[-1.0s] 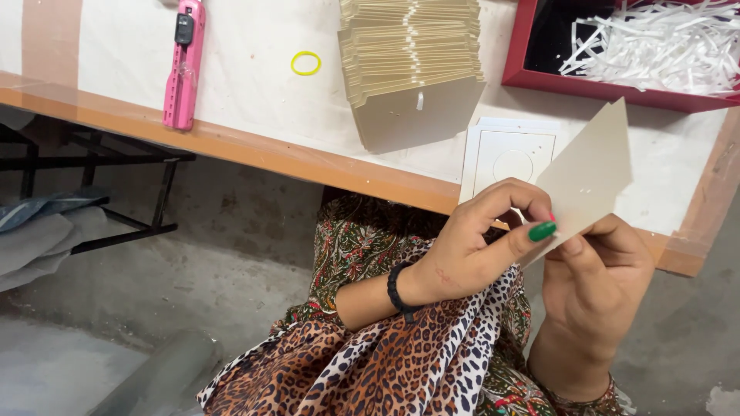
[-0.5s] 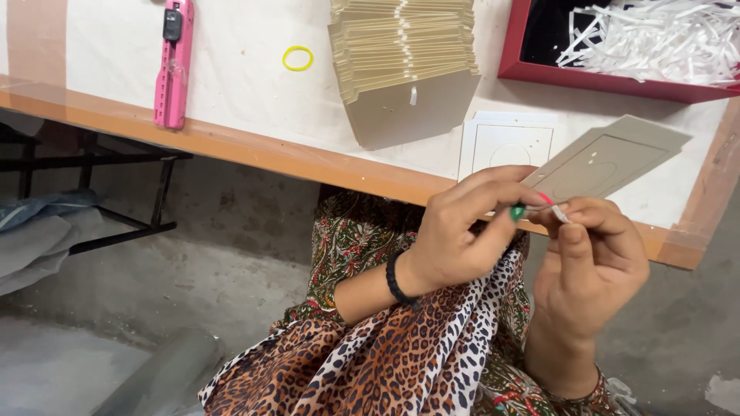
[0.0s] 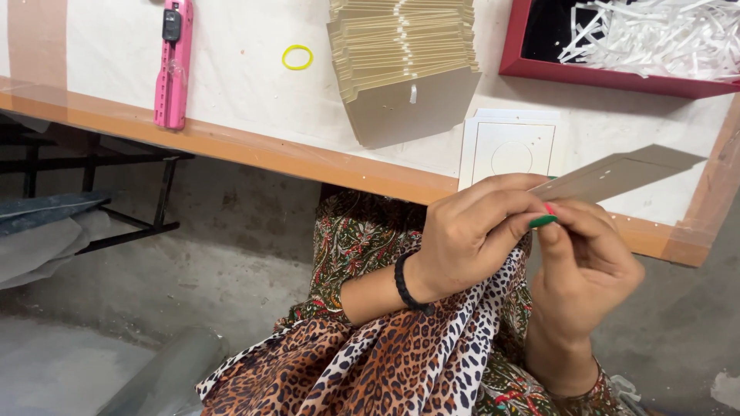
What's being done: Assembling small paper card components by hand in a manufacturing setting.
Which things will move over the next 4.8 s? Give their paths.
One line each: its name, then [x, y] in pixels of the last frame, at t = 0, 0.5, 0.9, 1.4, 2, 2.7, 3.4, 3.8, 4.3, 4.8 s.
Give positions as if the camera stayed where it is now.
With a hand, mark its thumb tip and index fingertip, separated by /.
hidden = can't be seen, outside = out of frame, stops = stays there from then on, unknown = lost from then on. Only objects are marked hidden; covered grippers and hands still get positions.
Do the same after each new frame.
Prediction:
cream paper card pair with punched holes: [613, 177] [615, 190] [617, 188] [591, 155] [592, 138] [598, 170] [549, 154] [545, 145] [540, 170] [411, 116]
cream card pair tied with ribbon: [413, 109] [413, 109] [413, 109] [413, 109] [413, 109] [413, 109] [413, 109] [413, 109] [397, 116] hidden
short white ribbon strip: [567, 215] [575, 215] [577, 225] [579, 236] [570, 234] [558, 231] hidden hidden hidden [412, 103]
left hand: [537, 213]/[536, 202] [529, 216]/[549, 202] [533, 226]/[553, 212] [544, 234]/[555, 223] [564, 223]/[562, 204] [542, 232]/[544, 214] [546, 225]/[530, 213] [546, 218]/[537, 200] [325, 103]/[404, 90] [415, 127]/[314, 70]
right hand: [548, 228]/[558, 212] [585, 220]/[589, 224] [581, 218]/[592, 219] [591, 231]/[592, 218] [590, 228]/[586, 216] [579, 239]/[577, 229] [547, 237]/[567, 228] [564, 225]/[584, 216] [592, 173]/[604, 170] [445, 83]/[494, 19]

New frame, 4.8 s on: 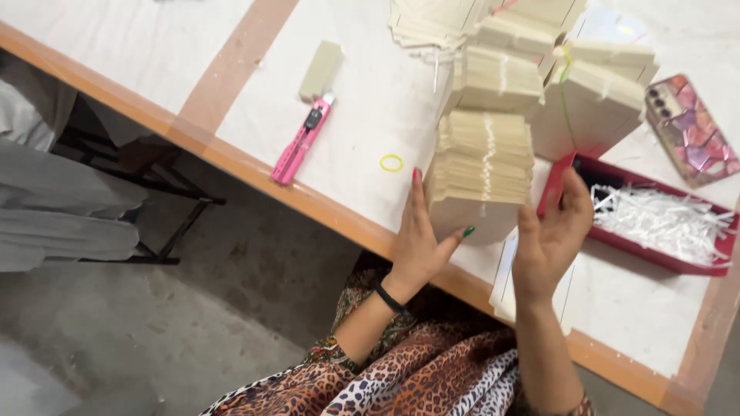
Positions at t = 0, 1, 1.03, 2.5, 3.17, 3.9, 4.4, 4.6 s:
cream paper card with printed frame: [538, 289] [538, 289] [538, 289] [538, 289] [538, 289] [557, 302] [582, 309] [587, 319]
short white ribbon strip: hidden hidden hidden hidden hidden hidden [596, 345] [578, 337]
left hand: [468, 234]/[412, 174] [453, 242]/[413, 205] [452, 242]/[416, 207] [544, 338]/[548, 332] [524, 298]/[514, 262] [540, 290]/[550, 259] [551, 298]/[563, 285] [556, 315]/[577, 301]
right hand: [508, 209]/[551, 181] [626, 225]/[631, 229] [631, 224]/[636, 228] [548, 348]/[559, 325] [536, 295]/[543, 298] [567, 306]/[572, 309] [595, 343]/[597, 347] [578, 338]/[584, 343]

